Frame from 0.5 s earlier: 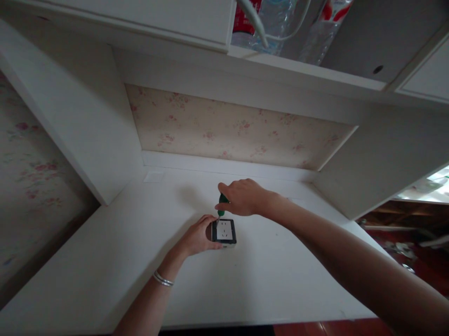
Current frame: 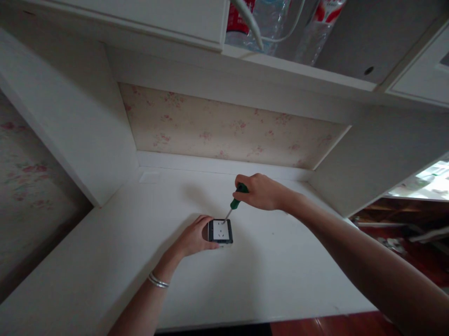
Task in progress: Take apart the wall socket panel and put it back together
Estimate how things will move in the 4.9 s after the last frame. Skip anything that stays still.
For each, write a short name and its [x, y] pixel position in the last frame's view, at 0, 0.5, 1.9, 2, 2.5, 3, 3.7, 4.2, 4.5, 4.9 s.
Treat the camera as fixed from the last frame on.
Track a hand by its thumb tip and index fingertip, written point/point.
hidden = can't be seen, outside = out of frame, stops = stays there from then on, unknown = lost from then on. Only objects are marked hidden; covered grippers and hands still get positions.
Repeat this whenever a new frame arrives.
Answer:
green-handled screwdriver: [234, 203] [240, 210] [236, 209] [236, 212] [233, 206] [234, 211] [234, 209] [236, 211] [235, 211] [234, 206]
right hand: [235, 194]/[239, 191] [241, 202]/[245, 199] [232, 208]/[230, 197] [233, 209]/[231, 200] [230, 212]/[226, 198] [228, 204]/[234, 195] [229, 210]/[226, 196] [229, 200]/[237, 195] [231, 207]/[232, 198] [232, 211]/[229, 197]

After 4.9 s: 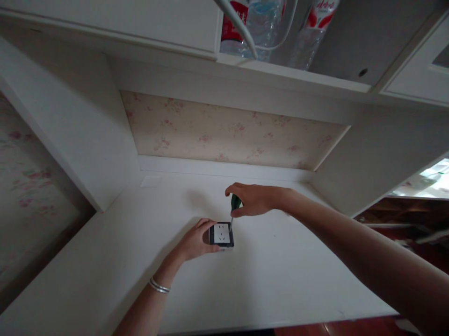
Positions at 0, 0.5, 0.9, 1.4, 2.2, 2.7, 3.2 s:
green-handled screwdriver: [234, 209] [235, 213] [236, 211] [238, 212] [218, 251] [180, 255] [182, 256]
white socket cover frame: [150, 181] [150, 181] [150, 181] [150, 181] [150, 181] [155, 181] [172, 185]
left hand: [219, 251]/[219, 224] [219, 250]/[218, 223] [219, 250]/[218, 224] [219, 251]/[219, 224] [182, 209]/[181, 204] [151, 189]/[152, 187] [165, 188]/[165, 186]
right hand: [232, 213]/[228, 199] [229, 207]/[235, 195] [234, 216]/[227, 201] [232, 202]/[246, 200] [227, 266]/[222, 263] [182, 277]/[186, 268] [187, 277]/[190, 261]

